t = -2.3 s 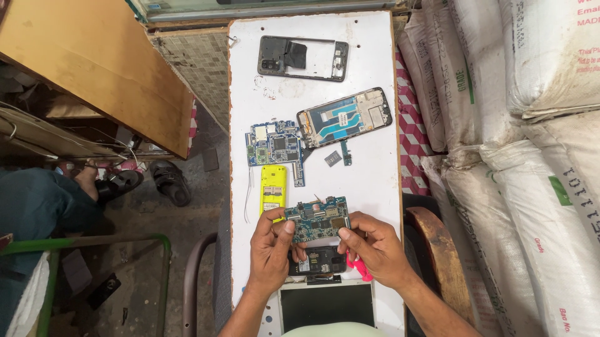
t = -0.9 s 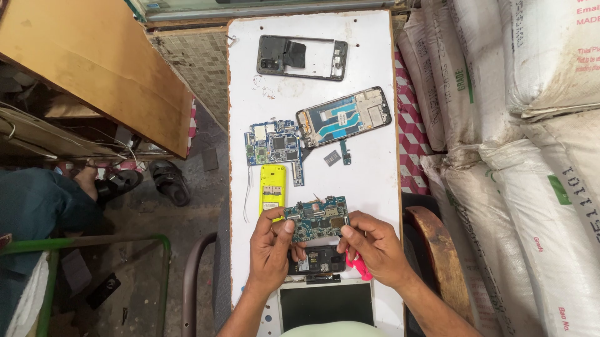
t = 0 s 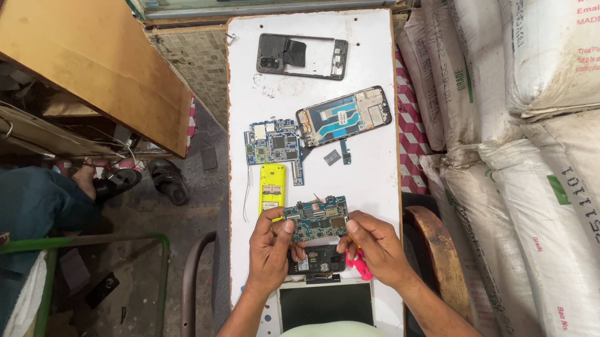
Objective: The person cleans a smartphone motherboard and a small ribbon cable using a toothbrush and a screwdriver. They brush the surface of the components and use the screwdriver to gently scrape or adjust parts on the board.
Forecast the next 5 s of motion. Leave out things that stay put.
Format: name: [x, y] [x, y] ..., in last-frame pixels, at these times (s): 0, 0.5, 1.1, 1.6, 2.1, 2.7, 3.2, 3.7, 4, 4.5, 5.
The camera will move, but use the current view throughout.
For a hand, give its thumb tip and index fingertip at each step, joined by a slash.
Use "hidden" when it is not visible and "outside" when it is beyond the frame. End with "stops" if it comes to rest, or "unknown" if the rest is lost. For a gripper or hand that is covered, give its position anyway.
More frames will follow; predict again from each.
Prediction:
teal rectangular motherboard: [317, 219] [317, 219] [317, 219] [317, 219] [317, 219] [317, 219] [315, 221] [320, 230] [323, 230] [332, 236] [335, 239]
orange precision screwdriver: [354, 247] [354, 247] [354, 247] [354, 247] [354, 246] [354, 246] [353, 248] [361, 239] [345, 219] [335, 220] [334, 222]
left hand: [287, 226]/[292, 215] [288, 226]/[292, 215] [288, 226]/[292, 215] [288, 226]/[292, 215] [288, 226]/[292, 215] [288, 226]/[292, 215] [288, 222]/[292, 219] [291, 230]/[294, 221] [295, 234]/[298, 225] [305, 241]/[306, 232] [308, 243]/[309, 234]
right hand: [352, 224]/[338, 231] [351, 225]/[338, 231] [351, 225]/[338, 231] [352, 225]/[338, 232] [353, 224]/[339, 232] [353, 225]/[338, 231] [350, 229]/[336, 225] [346, 243]/[348, 247] [341, 245]/[343, 236] [332, 239]/[332, 235] [336, 239]/[337, 245]

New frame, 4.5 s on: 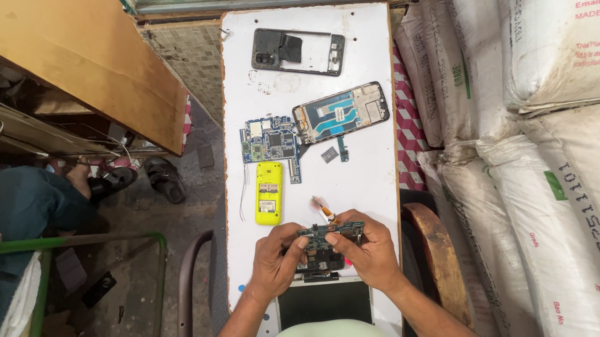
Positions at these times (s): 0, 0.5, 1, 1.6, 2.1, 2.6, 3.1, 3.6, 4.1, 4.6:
teal rectangular motherboard: [331, 235] [334, 238] [322, 230] [290, 197] [302, 207] [314, 218] [318, 221] stops
orange precision screwdriver: [334, 219] [333, 221] [325, 208] [341, 210] [364, 196] [362, 204] [354, 207] [350, 206] [347, 201] [347, 201]
left hand: [304, 240]/[305, 231] [307, 242]/[308, 233] [294, 231]/[296, 223] [262, 213]/[266, 201] [271, 217]/[276, 205] [283, 224]/[289, 212] stops
right hand: [331, 238]/[331, 235] [335, 238]/[336, 244] [328, 244]/[326, 231] [333, 245]/[336, 221] [347, 229]/[352, 206] [355, 225]/[353, 213] [351, 231]/[348, 224] [349, 232]/[347, 229] stops

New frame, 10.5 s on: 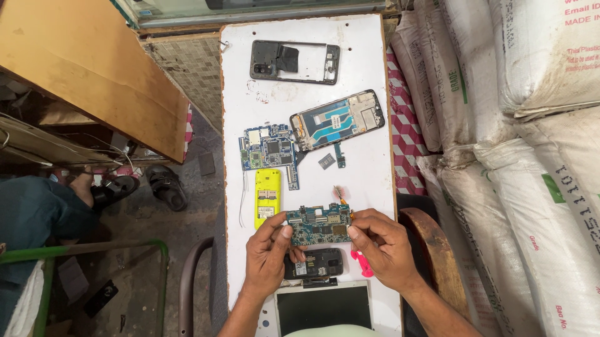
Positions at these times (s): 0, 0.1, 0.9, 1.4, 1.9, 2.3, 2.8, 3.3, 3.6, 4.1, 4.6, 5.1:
teal rectangular motherboard: [319, 226] [319, 225] [319, 225] [319, 224] [319, 224] [320, 224] [341, 213] [367, 194] [372, 193] [378, 189] [380, 187] [401, 179]
orange precision screwdriver: [344, 202] [344, 202] [344, 201] [343, 201] [343, 201] [344, 200] [370, 213] [399, 227] [403, 227] [406, 225] [410, 224] [423, 217]
phone screen assembly with blue ribbon: [337, 121] [337, 121] [337, 121] [337, 121] [337, 121] [337, 121] [337, 121] [349, 120] [353, 149] [355, 142] [339, 112] [336, 111]
left hand: [285, 232]/[292, 215] [286, 233]/[292, 216] [287, 233]/[292, 215] [288, 233]/[292, 215] [295, 237]/[291, 213] [295, 237]/[291, 213] [306, 228]/[302, 210] [324, 183]/[316, 164] [321, 196]/[317, 185] [342, 178]/[330, 139] [323, 148]/[319, 104] [311, 172]/[305, 159]
right hand: [351, 232]/[346, 235] [351, 232]/[346, 235] [351, 230]/[347, 233] [351, 231]/[347, 233] [351, 230]/[347, 232] [351, 230]/[347, 234] [372, 223]/[369, 223] [399, 207]/[391, 211] [403, 206]/[396, 209] [409, 203]/[401, 203] [412, 202]/[404, 203] [431, 196]/[421, 198]

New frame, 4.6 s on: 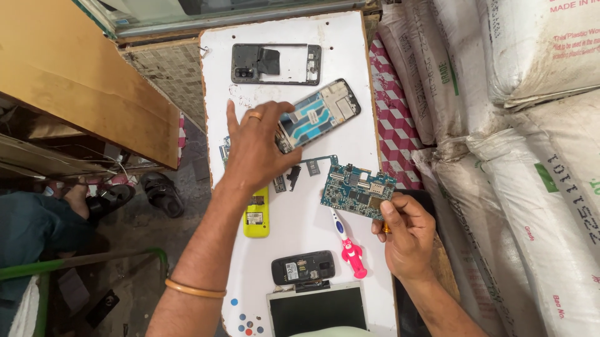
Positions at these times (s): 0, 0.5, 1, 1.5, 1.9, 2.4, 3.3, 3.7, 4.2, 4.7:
teal rectangular motherboard: [357, 191] [379, 181] [384, 177] [289, 245] [276, 230] [276, 228] [291, 231] stops
orange precision screwdriver: [386, 227] [400, 220] [402, 218] [337, 224] [345, 163] [348, 163] [359, 177] [305, 245] [334, 180] [348, 185]
thin L-shaped teal circuit board: [333, 161] [333, 161] [333, 161] [333, 161] [330, 170] [331, 175] [346, 191] [292, 253] [252, 237] [260, 244]
small grey shield plate: [312, 168] [312, 168] [312, 168] [312, 168] [312, 168] [306, 186] [292, 209] stops
left hand: [298, 154]/[292, 110] [284, 180]/[277, 167] [302, 221]/[297, 208] [263, 249]/[274, 243] [258, 239]/[265, 229] [261, 236]/[266, 225] [283, 243]/[269, 218] [293, 259]/[299, 248] [260, 242]/[270, 240] [260, 244]/[262, 251]
right hand: [388, 206]/[380, 207] [407, 198]/[397, 200] [414, 197]/[404, 199] [336, 241]/[334, 235] [331, 190]/[343, 175] [334, 192]/[345, 175] [354, 203]/[354, 195] [305, 274]/[305, 261] [335, 200]/[334, 189] [339, 211]/[343, 207]

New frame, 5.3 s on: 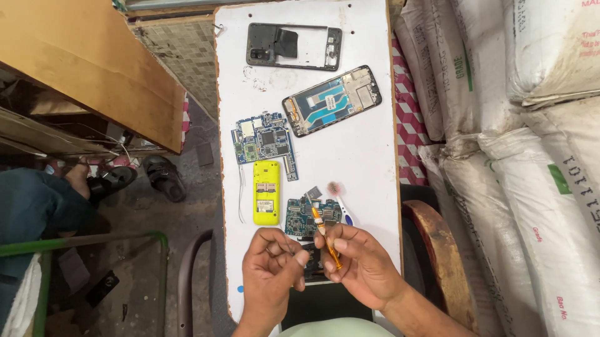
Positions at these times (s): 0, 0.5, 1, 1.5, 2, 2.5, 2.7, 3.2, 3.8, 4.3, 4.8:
orange precision screwdriver: [323, 232] [315, 232] [315, 234] [322, 226] [333, 220] [326, 230] [335, 218] [325, 225] [326, 234] [337, 254] [331, 267]
thin L-shaped teal circuit board: [302, 256] [292, 265] [297, 268] [292, 263] [303, 249] [308, 245] [307, 234] [304, 235] [303, 238] [309, 253] [304, 251]
left hand: [304, 255]/[288, 245] [314, 260]/[315, 248] [316, 261]/[314, 249] [313, 259]/[313, 252] [296, 243]/[311, 238] [292, 240]/[316, 233] [312, 250]/[322, 234] [299, 245]/[308, 244] [301, 247]/[310, 248] [315, 259]/[320, 247] [309, 258]/[320, 258]
right hand: [340, 241]/[330, 244] [327, 251]/[321, 258] [331, 249]/[321, 254] [330, 253]/[320, 251] [329, 252]/[322, 238] [322, 258]/[320, 247] [332, 245]/[328, 242] [330, 251]/[325, 253] [325, 266]/[321, 257] [334, 258]/[336, 257] [327, 270]/[330, 267]

